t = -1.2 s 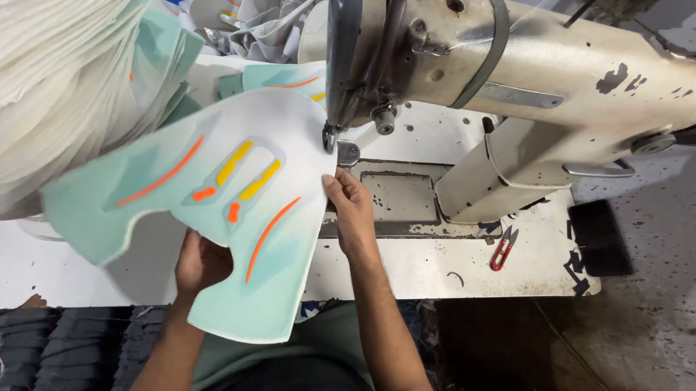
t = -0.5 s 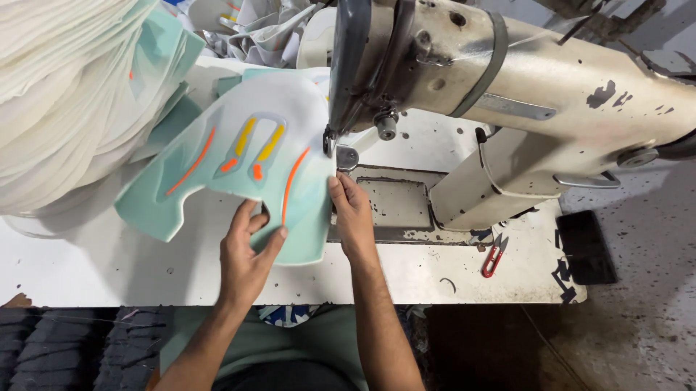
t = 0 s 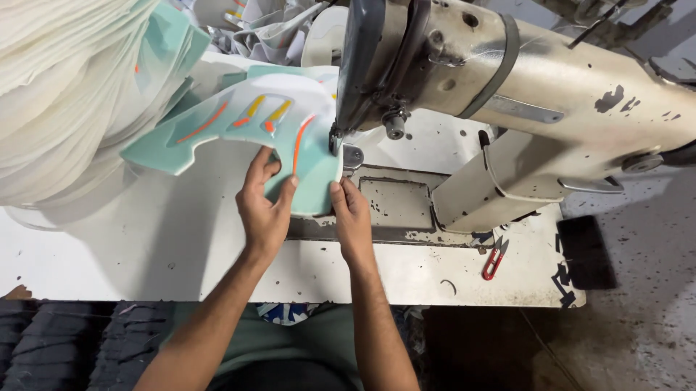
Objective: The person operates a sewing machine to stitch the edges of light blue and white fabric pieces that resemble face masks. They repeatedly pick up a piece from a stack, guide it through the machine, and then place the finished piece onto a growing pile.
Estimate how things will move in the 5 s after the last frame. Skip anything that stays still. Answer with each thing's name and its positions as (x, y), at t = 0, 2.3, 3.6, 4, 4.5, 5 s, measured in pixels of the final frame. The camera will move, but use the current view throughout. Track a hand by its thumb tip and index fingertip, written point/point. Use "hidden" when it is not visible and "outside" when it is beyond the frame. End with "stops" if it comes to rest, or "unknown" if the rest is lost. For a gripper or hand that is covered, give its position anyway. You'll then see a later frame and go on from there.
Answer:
mint and white fabric piece: (257, 122) hidden (294, 95) (294, 95) (290, 80) (283, 85)
mint and white fabric piece: hidden (145, 188) (252, 239) (258, 237) (274, 219) (266, 225)
left hand: (294, 179)/(269, 142) (165, 377)/(160, 350) (222, 299)/(226, 280) (232, 290)/(234, 275) (249, 264)/(241, 263) (243, 269)/(234, 271)
right hand: (334, 184)/(322, 183) (328, 253)/(316, 222) (456, 174)/(463, 158) (505, 188)/(543, 188) (357, 117)/(353, 99) (369, 166)/(362, 147)

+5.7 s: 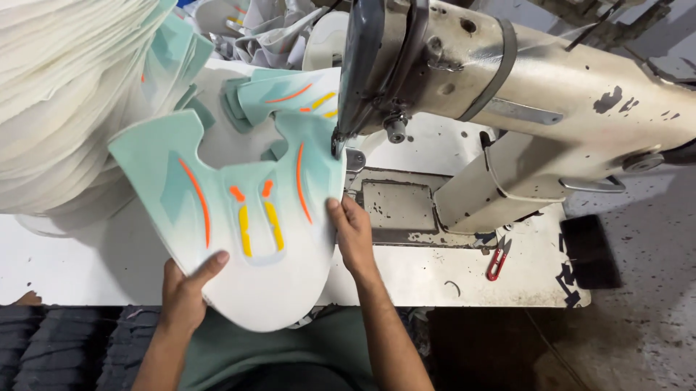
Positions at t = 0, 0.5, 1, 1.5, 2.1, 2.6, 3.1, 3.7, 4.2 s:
mint and white fabric piece: (256, 212) (260, 164) (268, 123) (272, 85) (247, 90) (223, 162) (247, 200) (262, 167) (268, 134)
left hand: (225, 257)/(217, 229) (227, 205)/(219, 179) (239, 164)/(226, 139) (249, 134)/(234, 116) (259, 169)/(247, 160) (273, 228)/(263, 210) (219, 271)/(247, 258) (289, 244)/(272, 210) (305, 195)/(278, 159)
right hand: (331, 201)/(323, 209) (338, 183)/(319, 186) (341, 180)/(321, 190) (342, 178)/(321, 190) (342, 176)/(325, 192) (334, 188)/(321, 197) (339, 188)/(326, 181) stops

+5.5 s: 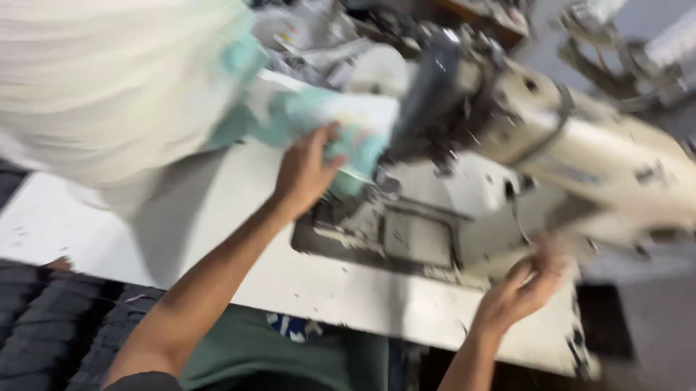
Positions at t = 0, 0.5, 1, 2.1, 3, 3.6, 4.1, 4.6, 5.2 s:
mint and white fabric piece: (332, 128) (347, 132) (347, 132) (347, 132) (347, 132) (347, 132) (347, 132) (340, 108) (394, 124)
mint and white fabric piece: hidden hidden (143, 118) (260, 260) (270, 251) (271, 238) (276, 246) (288, 255) (279, 242)
right hand: (518, 259)/(536, 243) (391, 276)/(373, 280) (360, 269)/(343, 256) (367, 194)/(350, 197) (370, 184)/(353, 199) (572, 233)/(596, 218) (540, 218)/(565, 215) (378, 152)/(379, 134) (375, 227)/(355, 227)

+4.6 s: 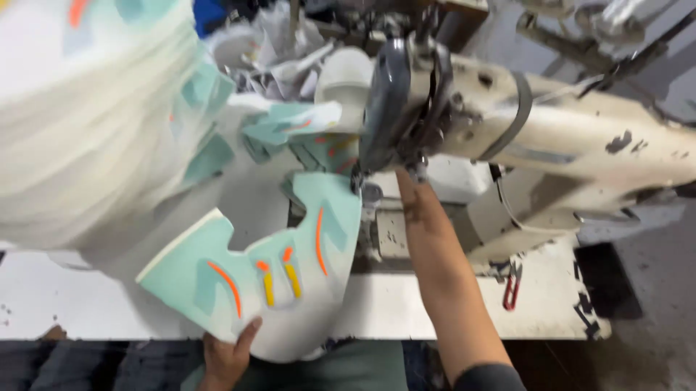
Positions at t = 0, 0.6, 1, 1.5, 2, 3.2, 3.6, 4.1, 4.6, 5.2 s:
mint and white fabric piece: (299, 119) (346, 137) (346, 137) (346, 137) (346, 137) (346, 137) (346, 137) (346, 137) hidden hidden
mint and white fabric piece: (277, 274) (268, 268) (267, 260) (273, 213) (281, 173) (275, 140) (263, 182) (268, 240) (268, 230) (275, 177)
left hand: (255, 316)/(245, 304) (230, 320)/(229, 302) (231, 304)/(221, 273) (233, 250)/(221, 225) (241, 207)/(226, 183) (272, 211)/(261, 199) (294, 251)/(289, 240) (254, 303)/(258, 265) (294, 291)/(269, 239) (302, 224)/(276, 187)
right hand: (351, 153)/(348, 135) (357, 232)/(339, 235) (346, 218)/(333, 231) (348, 210)/(329, 222) (350, 202)/(329, 213) (352, 198)/(330, 210) (337, 207)/(325, 212) (344, 208)/(330, 203) (343, 209)/(326, 209) (340, 211)/(328, 211)

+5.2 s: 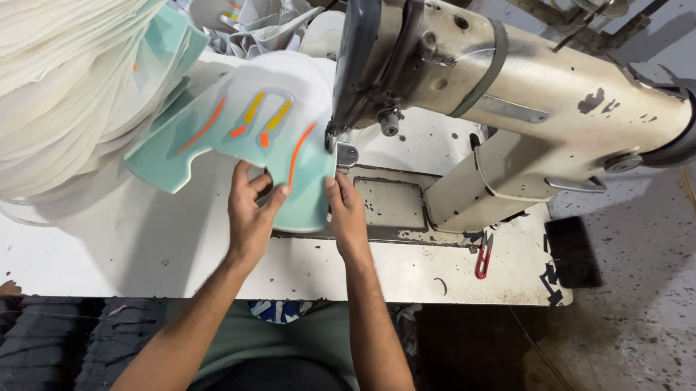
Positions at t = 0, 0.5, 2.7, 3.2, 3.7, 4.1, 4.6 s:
mint and white fabric piece: (258, 127) (261, 91) (273, 110) stops
mint and white fabric piece: hidden hidden hidden hidden (21, 64) (239, 261) (250, 256)
left hand: (289, 188)/(264, 151) (294, 144)/(263, 111) outside unknown
right hand: (328, 178)/(317, 179) (335, 175)/(318, 183) (317, 285)/(299, 280) (298, 305)/(285, 304) (289, 289)/(277, 279) (340, 197)/(329, 201) (332, 174)/(320, 185)

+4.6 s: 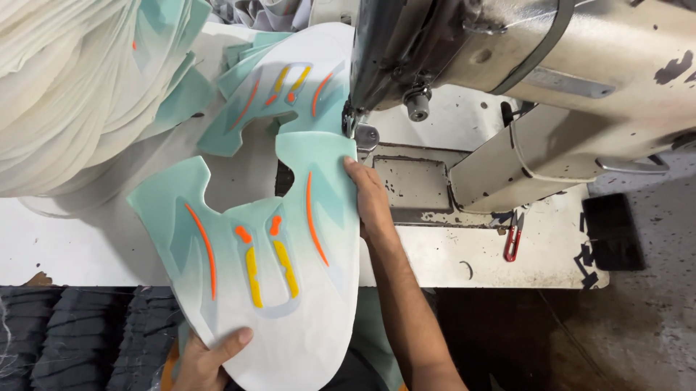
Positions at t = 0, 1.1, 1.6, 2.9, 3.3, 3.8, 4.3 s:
mint and white fabric piece: (283, 91) (283, 91) (312, 74) (314, 90) (308, 84) (317, 44) (333, 58)
mint and white fabric piece: (264, 252) (268, 219) (277, 213) (271, 219) (269, 221) (274, 209) (276, 215)
left hand: (248, 334)/(236, 287) (253, 280)/(245, 258) (262, 267)/(255, 261) (256, 286)/(256, 271) (255, 280)/(251, 265) (260, 273)/(257, 261) (254, 282)/(256, 265)
right hand: (350, 162)/(336, 173) (478, 148)/(492, 128) (364, 75)/(363, 51) (359, 131)/(359, 120) (339, 126)/(337, 114) (362, 70)/(367, 53) (397, 161)/(394, 149)

